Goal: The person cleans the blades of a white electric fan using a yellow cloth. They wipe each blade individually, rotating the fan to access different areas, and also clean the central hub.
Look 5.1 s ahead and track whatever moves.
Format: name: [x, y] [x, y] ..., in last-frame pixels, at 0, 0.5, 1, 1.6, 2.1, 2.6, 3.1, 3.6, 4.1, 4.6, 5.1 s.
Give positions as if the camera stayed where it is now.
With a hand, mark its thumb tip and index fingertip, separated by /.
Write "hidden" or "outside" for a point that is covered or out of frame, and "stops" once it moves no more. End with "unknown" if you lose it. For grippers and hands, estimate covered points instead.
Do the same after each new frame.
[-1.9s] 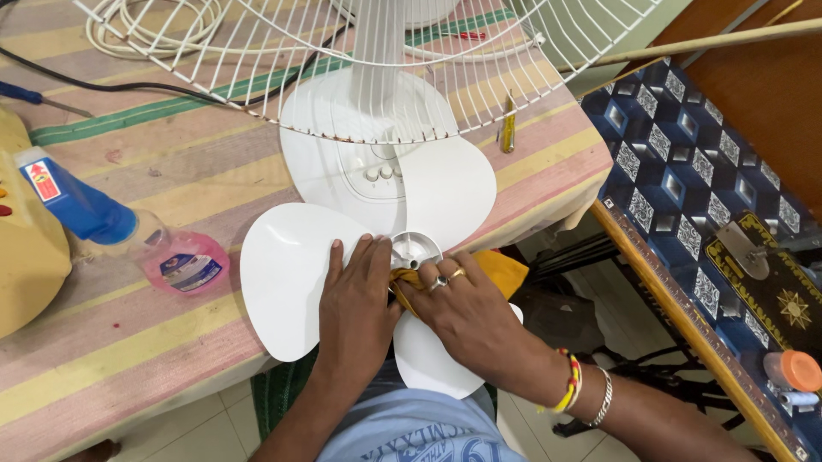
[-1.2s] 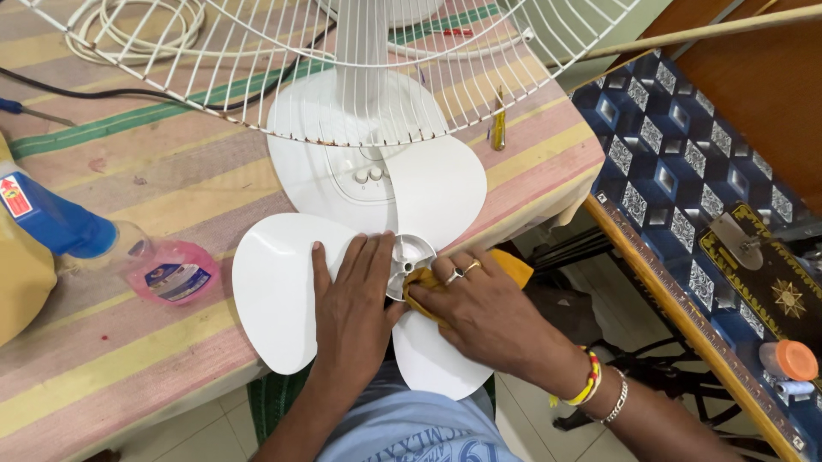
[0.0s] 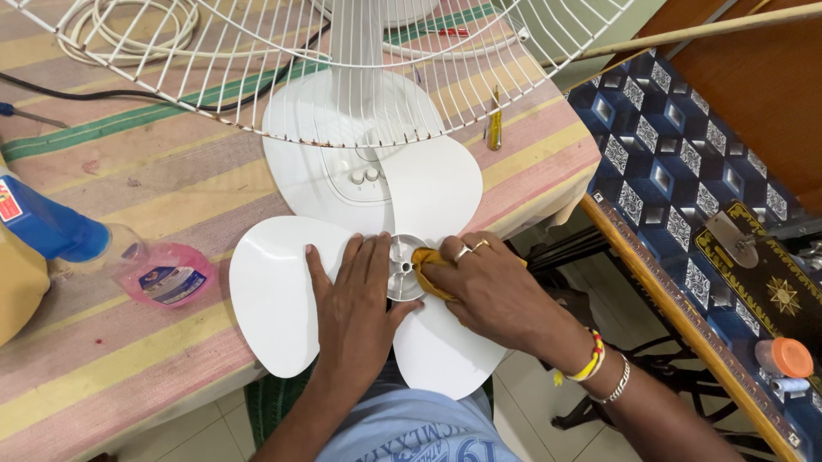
yellow cloth with red patch: [439, 272] [468, 262] [430, 257] [449, 246] [432, 247] [443, 261] [440, 265] [446, 271] [437, 271] [442, 263] [447, 252]
left hand: [419, 312]/[383, 239] [418, 307]/[385, 242] [417, 310]/[382, 240] [416, 306]/[384, 241] [414, 306]/[380, 241] [415, 307]/[384, 241] [407, 307]/[380, 239] stops
right hand: [445, 300]/[423, 271] [443, 285]/[438, 272] [434, 284]/[421, 264] [433, 271]/[416, 243] [437, 267]/[432, 255] [441, 281]/[433, 263] [436, 312]/[417, 286] [432, 313]/[409, 292] [429, 306]/[410, 294] [418, 304]/[394, 279] [392, 301]/[378, 272]

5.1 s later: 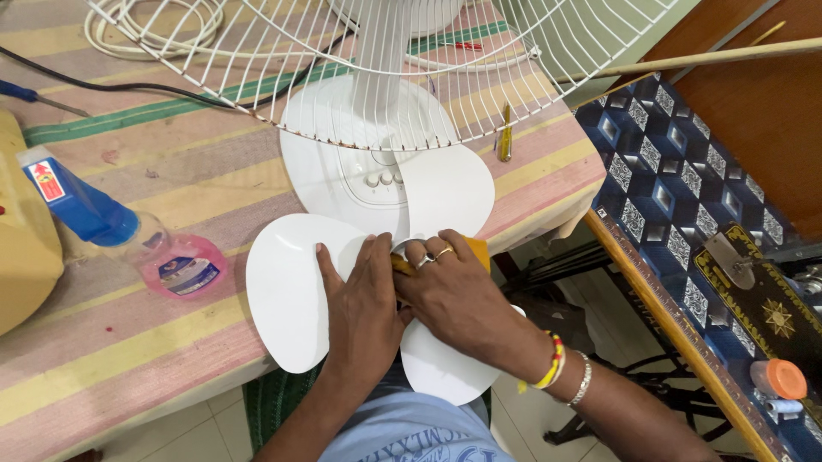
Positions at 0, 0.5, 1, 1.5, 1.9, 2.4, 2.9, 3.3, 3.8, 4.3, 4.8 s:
yellow cloth with red patch: [460, 257] [422, 252] [428, 257] [437, 248] [438, 248] [448, 259] [444, 248] [450, 252] [416, 256] [469, 259] [475, 266]
left hand: [413, 307]/[385, 238] [427, 309]/[388, 238] [429, 310]/[391, 241] [429, 309]/[396, 243] [427, 307]/[398, 243] [429, 308]/[397, 241] [428, 313]/[397, 244] [426, 317]/[394, 244] [425, 310]/[391, 249] [419, 301]/[391, 245] [423, 307]/[391, 248]
right hand: [403, 302]/[392, 274] [433, 273]/[401, 250] [437, 279]/[409, 251] [449, 275]/[423, 246] [449, 270]/[435, 247] [456, 285]/[438, 263] [457, 272]/[438, 247] [461, 271]/[441, 232] [426, 256]/[416, 247] [426, 281]/[418, 258] [476, 267]/[459, 242]

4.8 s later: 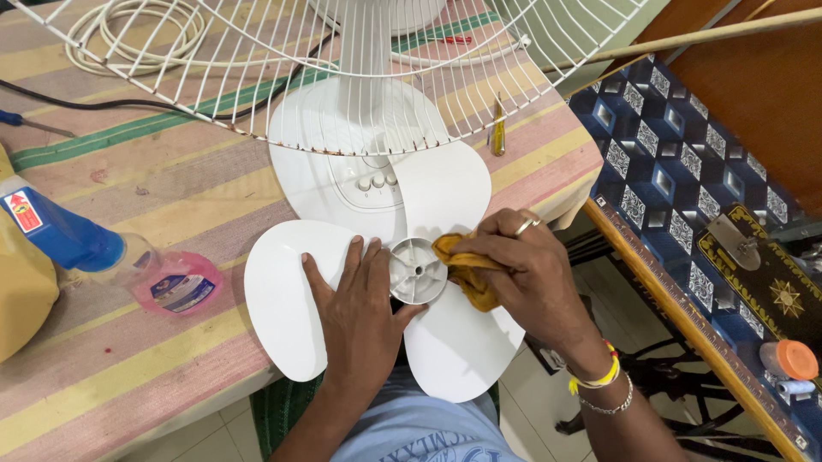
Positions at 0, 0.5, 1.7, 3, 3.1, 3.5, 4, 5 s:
yellow cloth with red patch: [467, 269] [449, 264] [446, 270] [440, 265] [448, 260] [450, 275] [441, 267] hidden
right hand: [469, 271]/[450, 246] [427, 287]/[411, 263] [427, 283]/[424, 259] [429, 285]/[415, 256] [428, 285]/[414, 259] [442, 279]/[429, 259] [427, 288]/[417, 274] [446, 279]/[419, 260]

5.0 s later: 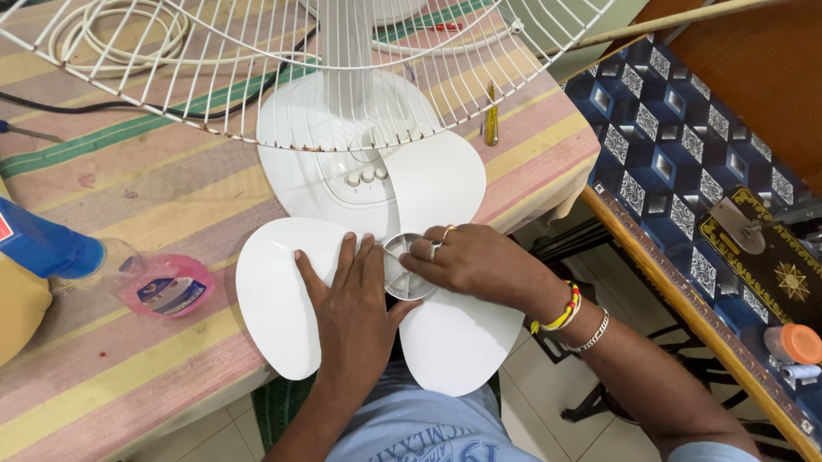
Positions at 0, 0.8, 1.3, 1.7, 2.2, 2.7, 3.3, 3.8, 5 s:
yellow cloth with red patch: hidden [424, 261] [412, 262] [425, 263] [427, 262] [498, 246] [492, 211] [484, 213] [482, 235]
white three-blade fan propeller: [408, 267] [410, 268] [408, 267] [408, 265] [412, 265] [414, 270] [410, 249] stops
left hand: [418, 308]/[378, 249] [417, 308]/[376, 249] [416, 309]/[377, 251] [412, 308]/[377, 250] [419, 306]/[378, 249] [420, 306]/[392, 238] [410, 286]/[384, 220] [411, 289]/[381, 225] [404, 285]/[382, 221]
right hand: [437, 274]/[410, 256] [419, 277]/[416, 256] [413, 280]/[404, 258] [421, 284]/[401, 271] [428, 274]/[413, 247] [538, 196]/[514, 190] [436, 246]/[415, 224] [441, 248]/[429, 233] [434, 289]/[413, 271]

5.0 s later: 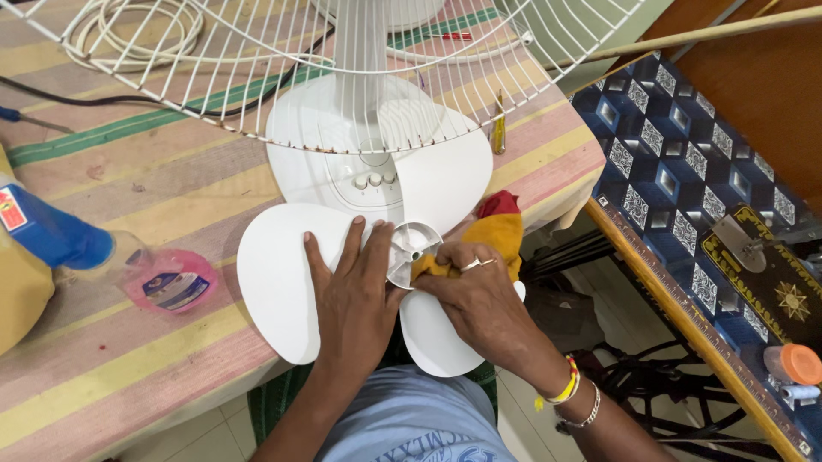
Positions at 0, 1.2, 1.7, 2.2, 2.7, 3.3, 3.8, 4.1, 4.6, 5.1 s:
yellow cloth with red patch: [485, 244] [482, 244] [478, 246] [483, 221] [492, 224] [493, 219] [492, 226] [463, 240] [485, 229] [502, 229]
left hand: [406, 290]/[387, 226] [389, 285]/[382, 228] [393, 285]/[384, 233] [418, 296]/[381, 226] stops
right hand: [436, 295]/[416, 277] [402, 276]/[385, 252] [426, 300]/[400, 283] [420, 252]/[395, 229] [428, 264]/[405, 239] [438, 252]/[408, 229] [433, 253]/[418, 235] [457, 258]/[437, 238] [451, 258]/[443, 244] [440, 270]/[443, 256]

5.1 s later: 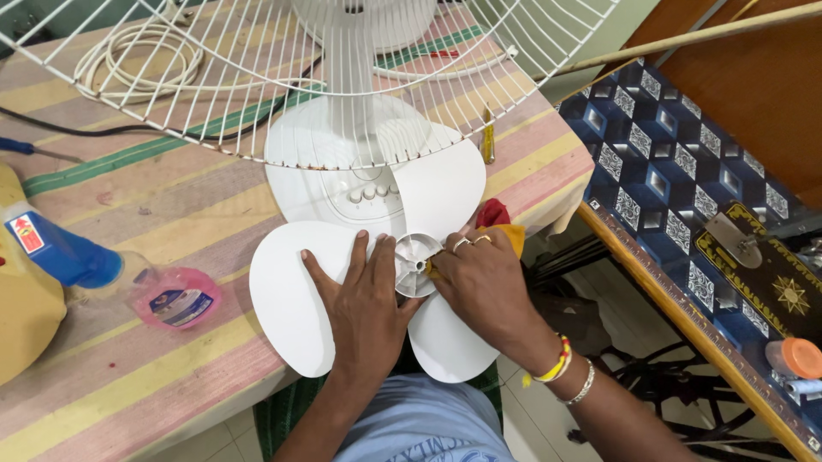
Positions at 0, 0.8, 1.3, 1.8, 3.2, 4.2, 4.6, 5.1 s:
yellow cloth with red patch: [491, 237] [480, 236] [474, 244] [469, 243] [486, 246] [483, 249] [492, 240] [472, 248]
right hand: [433, 279]/[436, 265] [406, 278]/[401, 268] [409, 292]/[395, 270] [442, 279]/[427, 260] [439, 294]/[431, 275] [444, 303]/[427, 290] [445, 279]/[439, 263] [451, 266]/[442, 247]

